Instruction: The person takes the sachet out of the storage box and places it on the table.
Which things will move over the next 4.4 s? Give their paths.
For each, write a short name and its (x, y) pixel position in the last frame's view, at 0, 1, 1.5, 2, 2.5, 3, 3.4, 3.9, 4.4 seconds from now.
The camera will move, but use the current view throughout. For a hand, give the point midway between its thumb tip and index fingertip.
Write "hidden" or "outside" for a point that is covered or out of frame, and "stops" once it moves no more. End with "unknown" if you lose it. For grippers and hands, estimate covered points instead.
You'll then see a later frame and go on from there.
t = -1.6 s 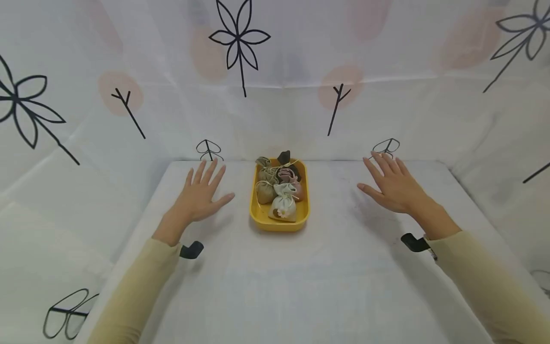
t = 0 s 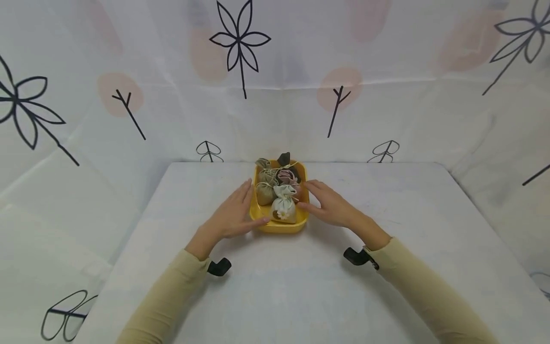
white patterned sachet: (284, 206) (283, 209) (290, 197) (324, 187) (352, 179) (363, 180) (364, 179) (368, 177) (368, 177)
right hand: (307, 196) (293, 206) (303, 193) (334, 182) (363, 173) (375, 173) (379, 174) (389, 182) (353, 182)

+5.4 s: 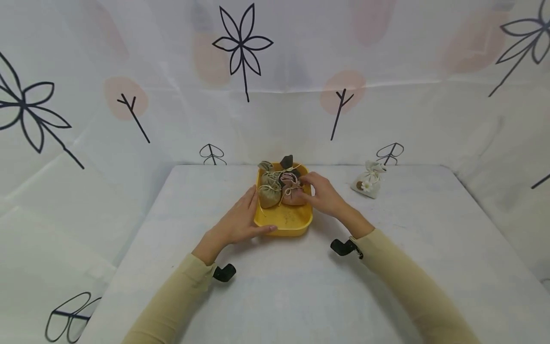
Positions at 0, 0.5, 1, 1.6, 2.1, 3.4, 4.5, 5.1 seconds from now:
pink sachet: (293, 193) (292, 193) (293, 193) (312, 184) (334, 180) (339, 185) stops
right hand: (305, 188) (301, 189) (303, 187) (323, 175) (349, 172) (361, 179) (307, 188) (286, 187)

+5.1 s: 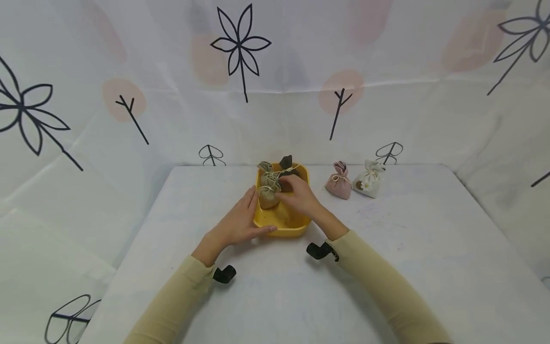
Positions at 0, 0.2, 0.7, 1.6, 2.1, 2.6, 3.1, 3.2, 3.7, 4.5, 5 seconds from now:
large beige burlap sachet: (269, 194) (269, 195) (271, 196) (294, 187) (336, 186) (362, 192) (363, 195) (362, 196) (370, 194) stops
right hand: (285, 187) (282, 187) (282, 192) (307, 177) (351, 177) (380, 186) (382, 187) (385, 189) (393, 184) (324, 175) (304, 170)

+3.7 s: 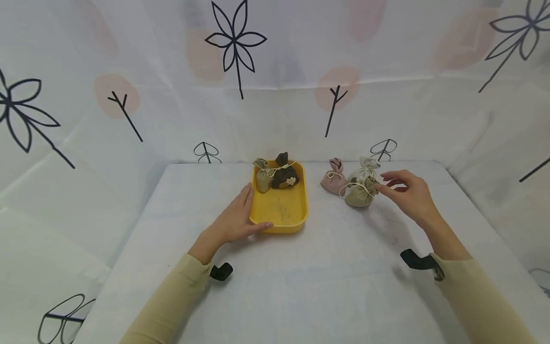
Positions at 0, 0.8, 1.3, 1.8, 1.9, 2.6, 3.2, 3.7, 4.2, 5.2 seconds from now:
dark brown sachet with flower: (284, 174) (284, 174) (284, 174) (283, 174) (284, 175) (286, 167) (305, 166) (327, 179) (334, 195) (336, 194)
right hand: (388, 180) (320, 172) (300, 167) (294, 168) (294, 169) (299, 161) (317, 160) (341, 172) (349, 191) (349, 192)

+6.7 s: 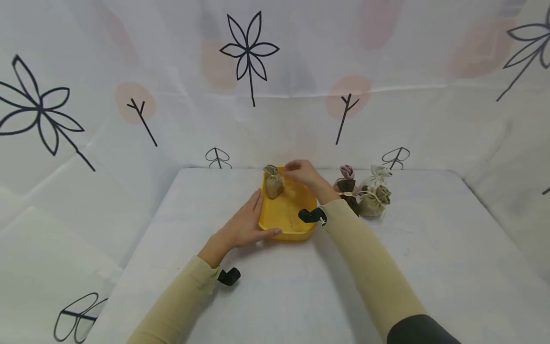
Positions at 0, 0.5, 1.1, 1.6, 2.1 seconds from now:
small beige burlap sachet: (274, 183) (273, 185) (277, 181) (291, 183) (331, 199)
right hand: (291, 170) (284, 177) (286, 175) (302, 176) (346, 194)

